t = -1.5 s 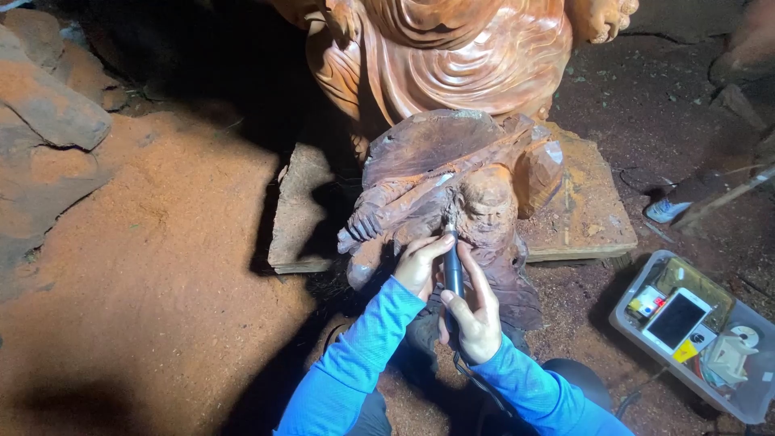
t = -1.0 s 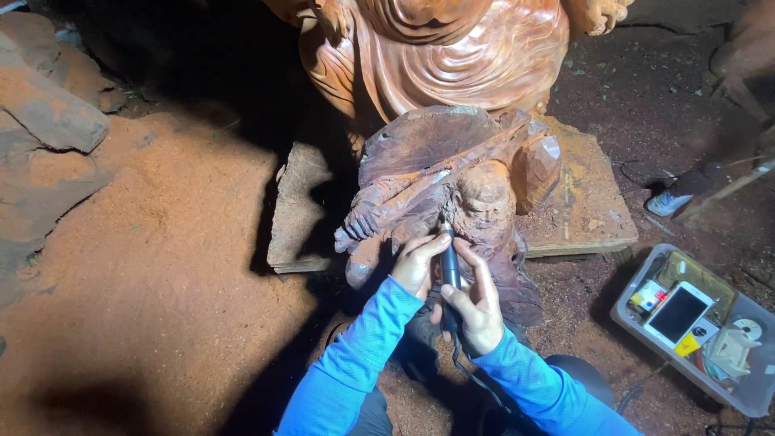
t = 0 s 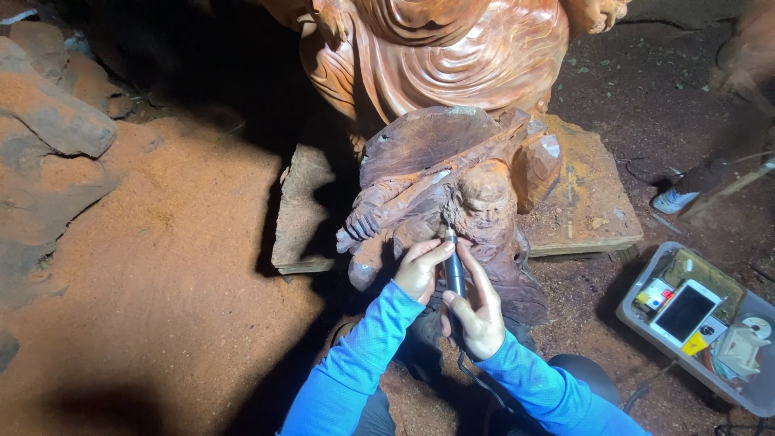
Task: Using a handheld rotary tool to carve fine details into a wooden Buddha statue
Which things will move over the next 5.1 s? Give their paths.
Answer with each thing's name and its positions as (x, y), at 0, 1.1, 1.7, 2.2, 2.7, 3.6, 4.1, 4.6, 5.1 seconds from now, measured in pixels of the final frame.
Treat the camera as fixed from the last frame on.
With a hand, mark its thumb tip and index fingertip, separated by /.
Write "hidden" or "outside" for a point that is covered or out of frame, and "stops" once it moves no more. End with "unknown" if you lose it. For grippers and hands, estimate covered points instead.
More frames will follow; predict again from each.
left hand: (448, 246)/(463, 242) (448, 243)/(461, 243) (453, 248)/(468, 243) (450, 248)/(467, 243) (447, 245)/(458, 245) (452, 236)/(454, 242) stops
right hand: (449, 300)/(462, 247) (447, 297)/(461, 245) (450, 301)/(466, 249) (450, 301)/(463, 248) (450, 298)/(461, 245) (447, 285)/(459, 241) stops

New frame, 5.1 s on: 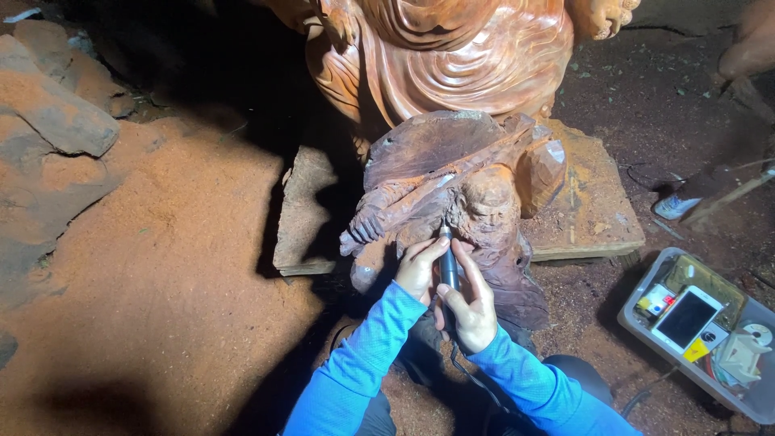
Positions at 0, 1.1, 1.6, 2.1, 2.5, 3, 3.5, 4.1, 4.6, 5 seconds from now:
left hand: (454, 235)/(453, 243) (453, 234)/(454, 241) (454, 231)/(457, 236) (442, 231)/(458, 232) (439, 228)/(456, 232) (457, 228)/(458, 231) (458, 227)/(460, 230) (456, 229)/(459, 231) (461, 226)/(460, 235) (455, 224)/(454, 235)

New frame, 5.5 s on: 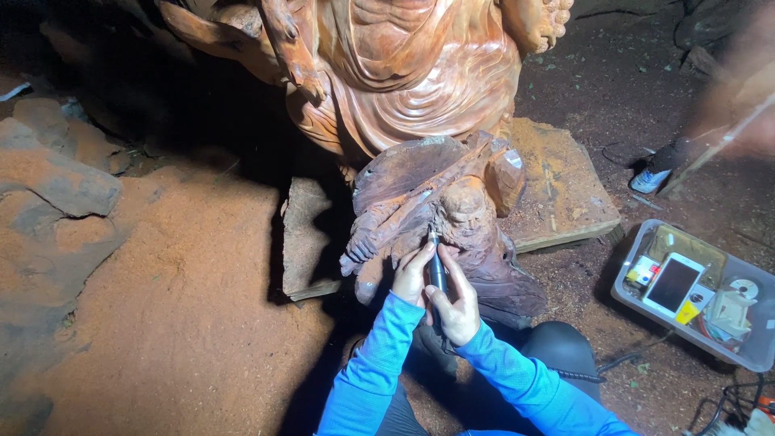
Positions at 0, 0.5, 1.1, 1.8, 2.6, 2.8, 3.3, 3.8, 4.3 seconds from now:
left hand: (444, 238)/(444, 244) (442, 242)/(444, 247) (444, 241)/(444, 248) (451, 242)/(448, 246) (437, 256)/(454, 252) stops
right hand: (426, 291)/(440, 249) (430, 297)/(441, 251) (430, 292)/(442, 252) (437, 294)/(447, 254) (439, 305)/(449, 258) stops

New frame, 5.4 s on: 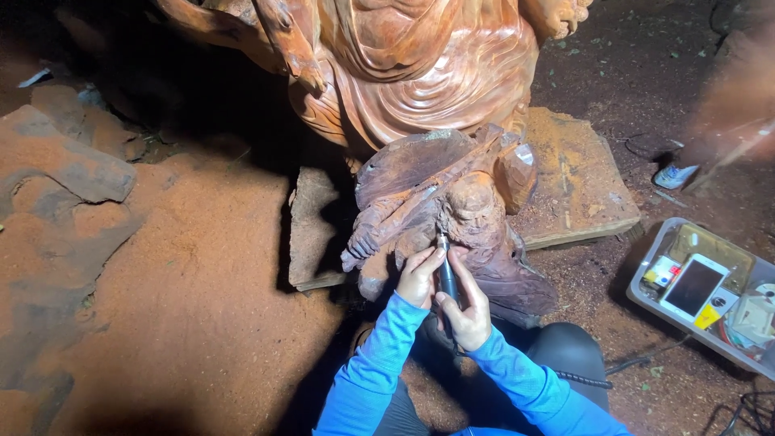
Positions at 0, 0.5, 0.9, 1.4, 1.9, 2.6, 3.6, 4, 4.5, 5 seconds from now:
black handheld rotary tool: (447, 277) (453, 281) (458, 290) stops
left hand: (452, 244)/(455, 248) (458, 247)/(461, 250) (448, 266)/(462, 259) (461, 253)/(464, 260) (462, 255)/(465, 261) (459, 254)/(463, 261) (461, 255)/(464, 261) (460, 255)/(463, 263) (452, 264)/(463, 259) (452, 263)/(465, 260)
right hand: (443, 296)/(453, 257) (448, 298)/(459, 257) (454, 309)/(457, 266) (455, 297)/(460, 260) (456, 299)/(462, 261) (453, 299)/(458, 262) (455, 300)/(460, 264) (454, 301)/(460, 264) (454, 307)/(461, 265) (453, 308)/(461, 267)

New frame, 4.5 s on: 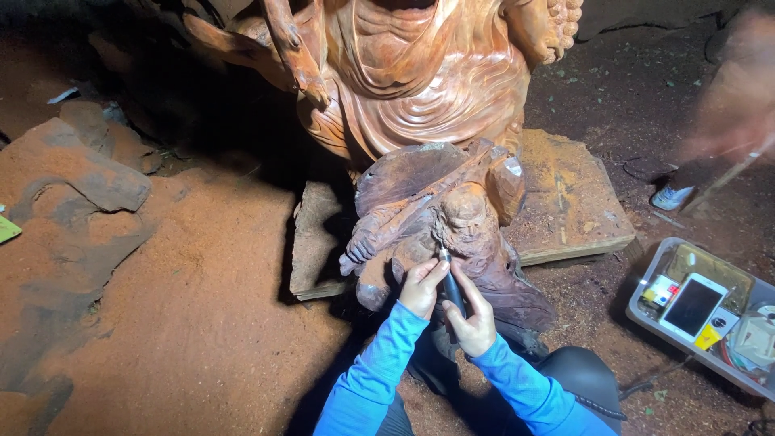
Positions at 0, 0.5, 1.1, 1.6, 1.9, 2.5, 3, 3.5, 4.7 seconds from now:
black handheld rotary tool: (452, 288) (451, 289) (453, 289) (448, 287) (449, 287) (458, 294) (518, 299) (524, 269) (517, 252)
left hand: (445, 266)/(456, 262) (445, 266)/(458, 264) (446, 266)/(459, 261) (451, 255)/(453, 260) (452, 255)/(454, 260) (454, 268)/(456, 278) (471, 331)/(470, 318) (511, 267)/(514, 259) (513, 241)/(519, 250)
right hand: (447, 309)/(454, 267) (447, 309)/(454, 269) (447, 308)/(455, 269) (444, 299)/(451, 264) (444, 299)/(452, 264) (448, 308)/(461, 267) (519, 322)/(533, 285) (515, 289)/(522, 255) (511, 269)/(515, 238)

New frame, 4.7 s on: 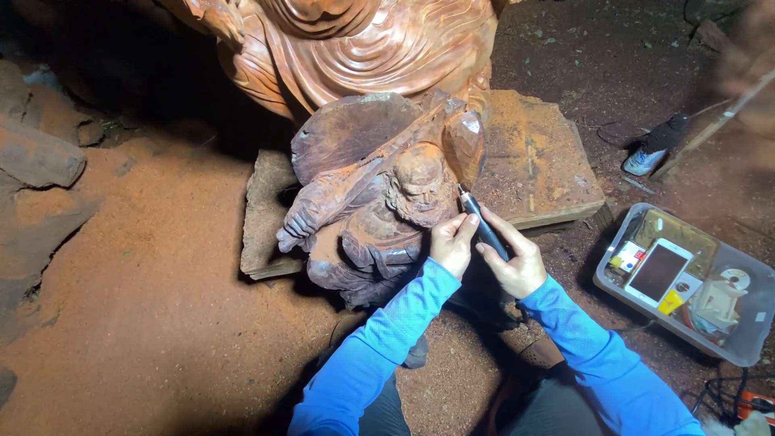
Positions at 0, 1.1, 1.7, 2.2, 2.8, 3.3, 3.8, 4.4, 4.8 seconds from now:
black handheld rotary tool: (483, 229) (488, 232) (494, 234) (492, 235) (492, 231) (493, 234) (493, 236) (497, 240) (473, 280)
left hand: (479, 216)/(486, 226) (480, 221)/(482, 234) (489, 216)/(488, 236) (488, 219)/(488, 234) (491, 215)/(495, 225) (488, 212)/(493, 226) (487, 217)/(491, 226) (493, 220)/(496, 233) (459, 269)/(455, 278)
right hand: (475, 247)/(480, 213) (481, 247)/(482, 214) (483, 247)/(484, 217) (485, 249)/(485, 217) (483, 248)/(487, 215) (483, 247)/(484, 216) (485, 251)/(488, 219) (489, 255)/(491, 223) (470, 310)/(471, 256)

